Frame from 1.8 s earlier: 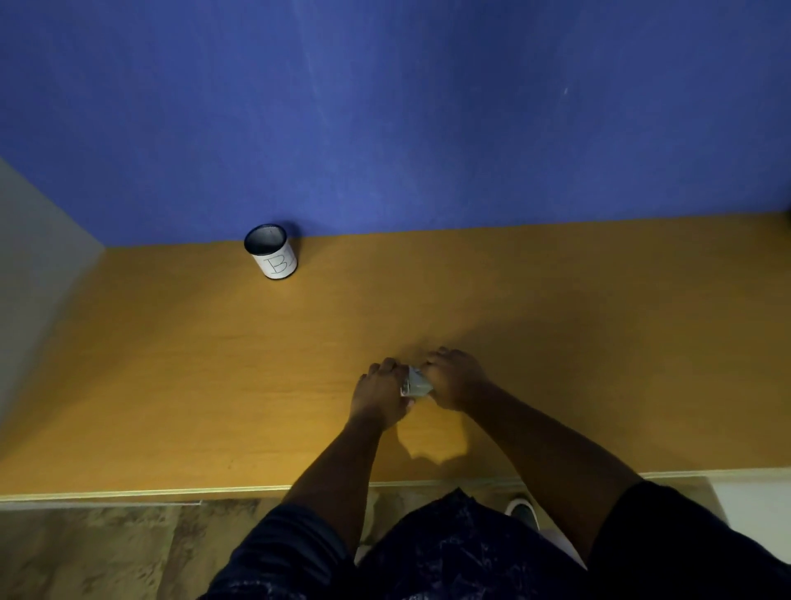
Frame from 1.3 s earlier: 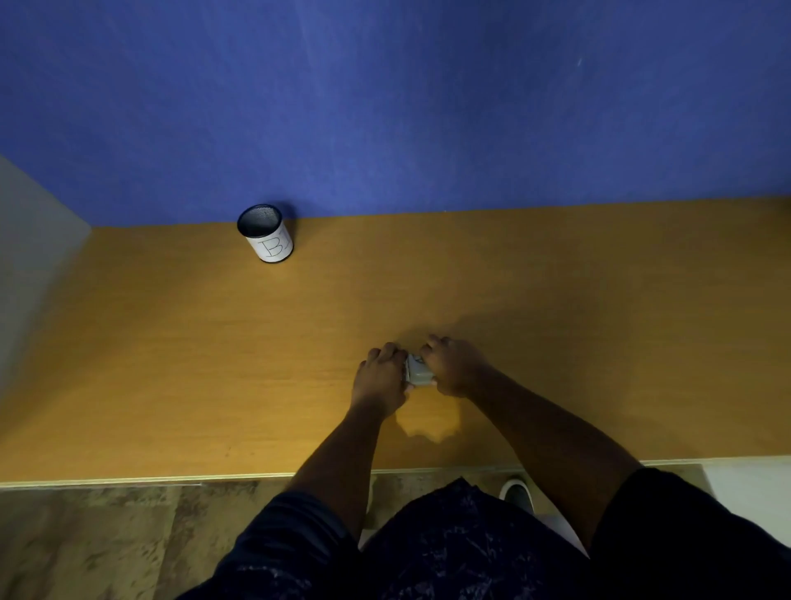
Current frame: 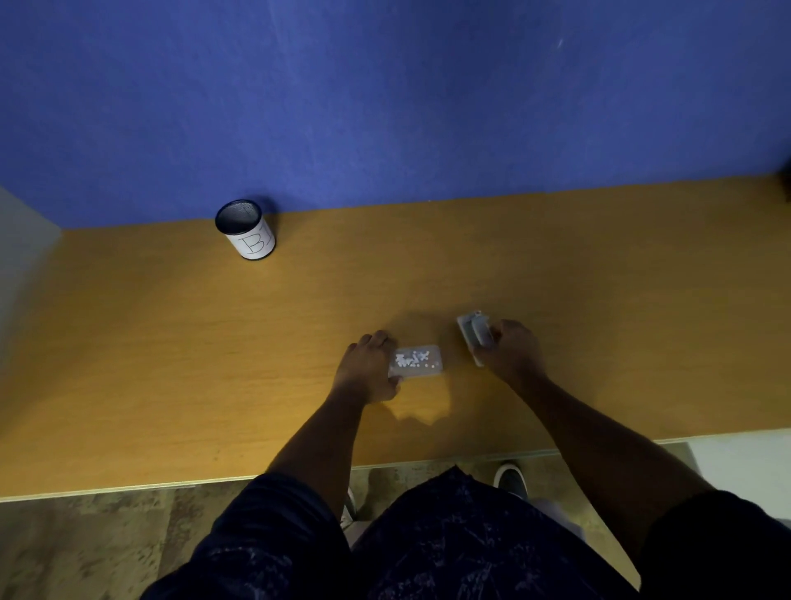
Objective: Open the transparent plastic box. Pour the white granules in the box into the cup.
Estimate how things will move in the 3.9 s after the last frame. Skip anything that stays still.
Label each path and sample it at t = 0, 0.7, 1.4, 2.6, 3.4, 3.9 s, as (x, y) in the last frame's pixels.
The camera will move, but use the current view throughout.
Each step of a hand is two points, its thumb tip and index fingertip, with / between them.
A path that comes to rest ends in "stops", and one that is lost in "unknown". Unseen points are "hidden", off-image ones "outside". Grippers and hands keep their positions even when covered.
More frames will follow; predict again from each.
grey plastic lid (hole-punch top): (476, 334) (498, 344) (501, 341) (323, 241) (245, 232) (242, 226)
transparent plastic box tray: (415, 361) (419, 364) (403, 321) (241, 204) (221, 208) (219, 204)
left hand: (400, 382)/(394, 345) (403, 383)/(402, 346) (384, 344)/(379, 310) (247, 248)/(212, 220) (246, 238)/(217, 222) (246, 237)/(211, 217)
right hand: (469, 343)/(486, 344) (487, 357)/(519, 343) (425, 324)/(423, 320) (259, 197)/(265, 201) (239, 209)/(242, 205) (234, 191)/(240, 194)

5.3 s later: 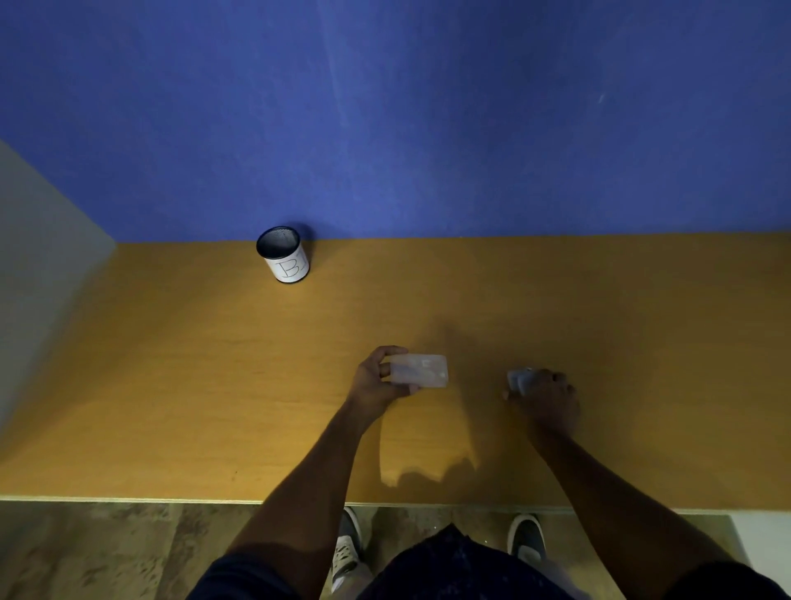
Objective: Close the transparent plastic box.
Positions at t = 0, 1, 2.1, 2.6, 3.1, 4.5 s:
transparent plastic box tray: (419, 370) (419, 365) (426, 361) (429, 358) (427, 356) (443, 341)
grey plastic lid (hole-punch top): hidden hidden (428, 351) (430, 347) (429, 344) (442, 329)
left hand: (415, 396)/(403, 360) (425, 384)/(414, 349) (417, 375)/(417, 339) (413, 364)/(418, 344) (398, 346)/(410, 346) (414, 338)/(424, 330)
right hand: (508, 399)/(529, 400) (427, 376)/(418, 332) (457, 342)/(451, 341) (461, 339)/(455, 340) (456, 364)/(452, 342) (457, 354)/(453, 336)

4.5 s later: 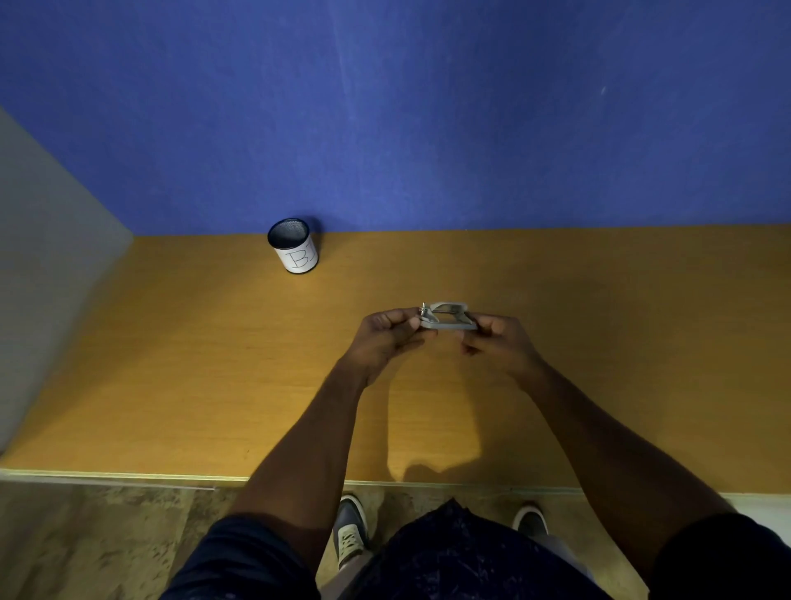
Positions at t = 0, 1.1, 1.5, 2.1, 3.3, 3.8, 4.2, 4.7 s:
transparent plastic box tray: (447, 325) (450, 338) (449, 340) (441, 310) (441, 339) (449, 358) (447, 359) (453, 352)
grey plastic lid (hole-punch top): (446, 314) hidden hidden hidden (439, 326) (449, 347) (447, 347) (453, 339)
left hand: (419, 322)/(429, 315) (432, 317)/(430, 316) (428, 320)/(426, 324) (440, 338)/(431, 325) (422, 337)/(430, 327) (426, 350)/(431, 344) (425, 350)/(428, 331) (435, 359)/(433, 332)
right hand: (461, 338)/(457, 321) (459, 315)/(459, 313) (453, 321)/(457, 313) (456, 321)/(456, 328) (469, 342)/(469, 321) (481, 357)/(477, 347) (477, 358)/(472, 335) (482, 347)/(477, 331)

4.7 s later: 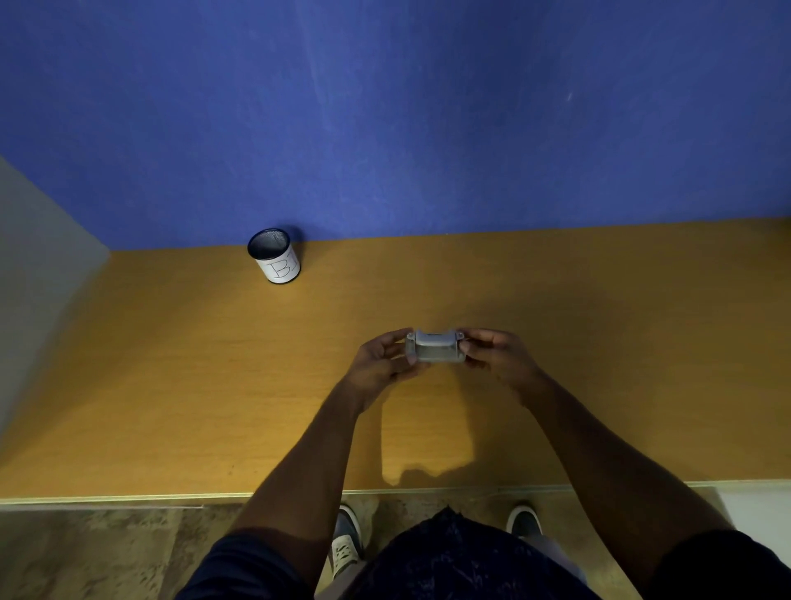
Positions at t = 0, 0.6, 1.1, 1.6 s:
transparent plastic box tray: (435, 356) (434, 382) (438, 398) (437, 399)
grey plastic lid (hole-punch top): (435, 343) (434, 370) (438, 386) (437, 387)
left hand: (417, 364)/(415, 337) (416, 394)/(414, 358) (415, 410)/(417, 375) (412, 409)/(414, 374)
right hand: (463, 350)/(458, 334) (461, 397)/(454, 363) (460, 407)/(454, 372) (461, 405)/(458, 370)

